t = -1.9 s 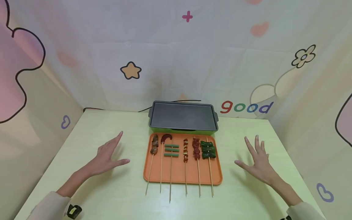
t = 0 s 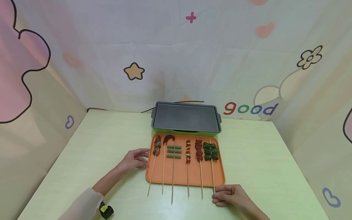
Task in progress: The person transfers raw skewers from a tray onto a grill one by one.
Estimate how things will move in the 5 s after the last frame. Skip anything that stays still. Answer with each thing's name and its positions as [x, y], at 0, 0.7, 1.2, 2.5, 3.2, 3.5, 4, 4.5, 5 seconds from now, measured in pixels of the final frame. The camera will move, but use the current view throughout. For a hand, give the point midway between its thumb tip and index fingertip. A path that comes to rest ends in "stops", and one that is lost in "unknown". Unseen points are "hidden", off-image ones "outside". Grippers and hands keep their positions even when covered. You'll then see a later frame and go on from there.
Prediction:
green pepper skewer: [211, 152] [210, 152] [211, 153] [227, 123] [213, 117] [212, 116] stops
right hand: [213, 187] [213, 182] [215, 183] [224, 156] [216, 142] [214, 141] [213, 141] [216, 159] [214, 176]

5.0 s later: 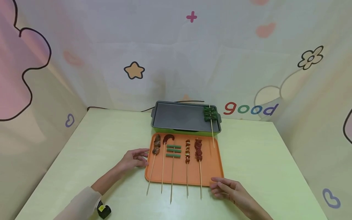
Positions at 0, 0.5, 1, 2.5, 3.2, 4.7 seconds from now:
red meat skewer: [198, 150] [198, 150] [198, 150] [196, 146] [196, 123] [198, 114]
right hand: [213, 176] [208, 181] [203, 181] [209, 188] [203, 160] [200, 142]

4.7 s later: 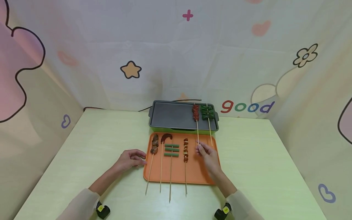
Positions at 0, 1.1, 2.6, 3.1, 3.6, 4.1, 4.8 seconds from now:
orange and yellow meat skewer: [186, 151] [186, 151] [185, 151] [183, 140] [186, 119] [187, 111] [186, 115]
right hand: [198, 141] [194, 184] [190, 185] [192, 180] [188, 155] [188, 141] [188, 139]

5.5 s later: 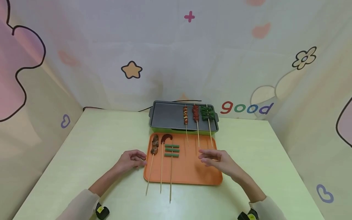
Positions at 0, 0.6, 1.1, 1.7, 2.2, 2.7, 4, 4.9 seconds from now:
brown meat skewer: [155, 145] [155, 145] [155, 145] [155, 145] [155, 144] [149, 140] [159, 106] [160, 110]
left hand: [150, 156] [151, 156] [147, 164] [151, 182] [154, 180] [152, 175] [157, 141] [158, 139]
right hand: [201, 152] [220, 155] [219, 157] stops

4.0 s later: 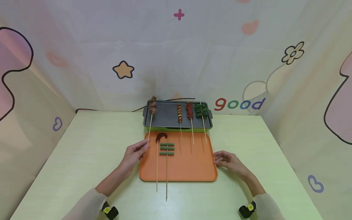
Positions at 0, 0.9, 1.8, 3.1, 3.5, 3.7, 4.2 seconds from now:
curved red sausage skewer: [161, 136] [161, 136] [161, 136] [160, 136] [162, 136] [166, 133] [170, 117]
left hand: [152, 140] [153, 138] [155, 174] [161, 178] [161, 180] [160, 181] [164, 168]

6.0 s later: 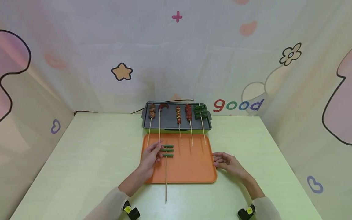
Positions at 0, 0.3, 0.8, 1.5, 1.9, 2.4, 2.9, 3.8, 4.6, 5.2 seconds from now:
green bean skewer: [167, 151] [167, 151] [167, 151] [166, 151] [172, 147] [170, 144] [168, 129] [170, 115] stops
left hand: [164, 141] [162, 148] [162, 174] [170, 184] [168, 183] [166, 182] [168, 169] [174, 147] [173, 144] [172, 143]

